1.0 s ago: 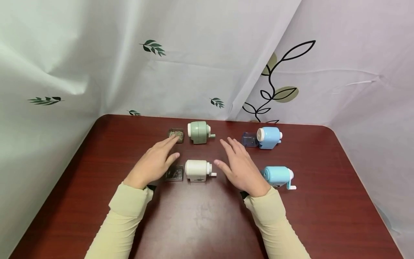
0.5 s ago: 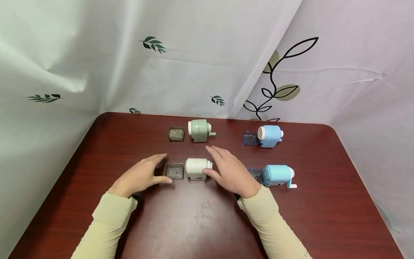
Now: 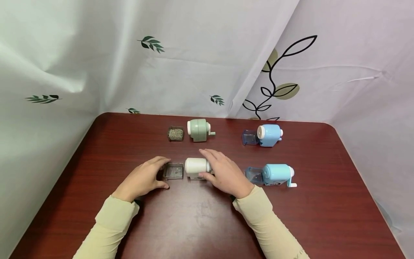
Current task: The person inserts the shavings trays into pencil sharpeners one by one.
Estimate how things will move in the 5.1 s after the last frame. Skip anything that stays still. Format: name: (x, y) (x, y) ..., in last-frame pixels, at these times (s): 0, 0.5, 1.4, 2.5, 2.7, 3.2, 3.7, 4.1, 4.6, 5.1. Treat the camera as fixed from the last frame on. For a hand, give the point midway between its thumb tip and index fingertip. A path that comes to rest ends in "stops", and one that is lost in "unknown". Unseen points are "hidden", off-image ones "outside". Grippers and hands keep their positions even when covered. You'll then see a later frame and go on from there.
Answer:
clear gray shavings tray: (173, 171) (174, 171) (179, 171) (184, 172) (184, 172) (186, 172) (186, 174) (188, 174) hidden hidden
left hand: (165, 174) (165, 174) (169, 174) (178, 173) (180, 173) (183, 172) (183, 172) (186, 173) (188, 173) (190, 172)

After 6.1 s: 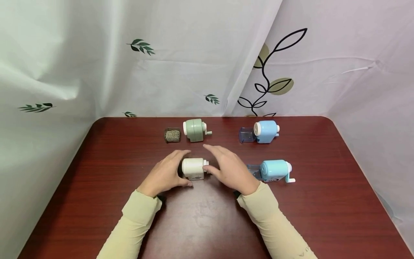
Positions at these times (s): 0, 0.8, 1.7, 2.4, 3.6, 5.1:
left hand: (188, 168) (230, 160) (246, 171) (247, 174) (250, 177) (256, 179)
right hand: (200, 157) (247, 151) (272, 162) (272, 167) stops

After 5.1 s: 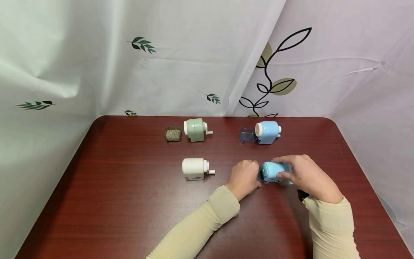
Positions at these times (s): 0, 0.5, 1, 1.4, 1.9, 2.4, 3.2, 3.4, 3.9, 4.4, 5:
left hand: (257, 180) (259, 180) (261, 180) (262, 179) (263, 179) (263, 178) (264, 178) (264, 174) (251, 154) (194, 116) (167, 129)
right hand: (274, 170) (274, 171) (274, 170) (274, 171) (274, 171) (274, 171) (274, 171) (274, 170) (262, 154) (224, 123) (197, 119)

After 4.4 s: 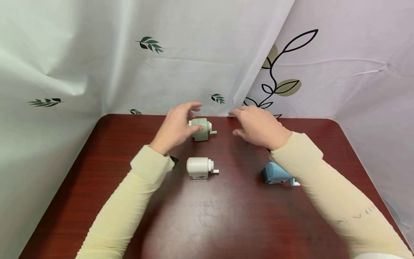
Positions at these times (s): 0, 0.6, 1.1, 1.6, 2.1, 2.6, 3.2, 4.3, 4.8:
smoky tray filled with shavings: (178, 133) (178, 133) (177, 133) (179, 134) (182, 134) (185, 135) (186, 135) stops
left hand: (200, 115) (172, 128) (169, 133) (172, 134) (176, 134) (180, 135) (181, 134) (187, 133) (188, 135)
right hand: (229, 123) (202, 119) (194, 123) stops

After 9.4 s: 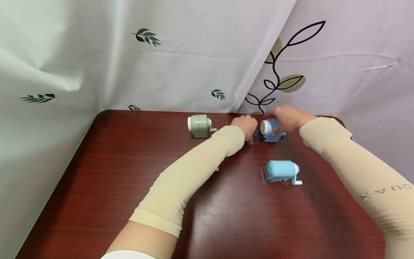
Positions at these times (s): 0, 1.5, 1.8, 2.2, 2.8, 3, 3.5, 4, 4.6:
left hand: (251, 135) (252, 138) (253, 137) (257, 135) (261, 133) (262, 131) (264, 130) stops

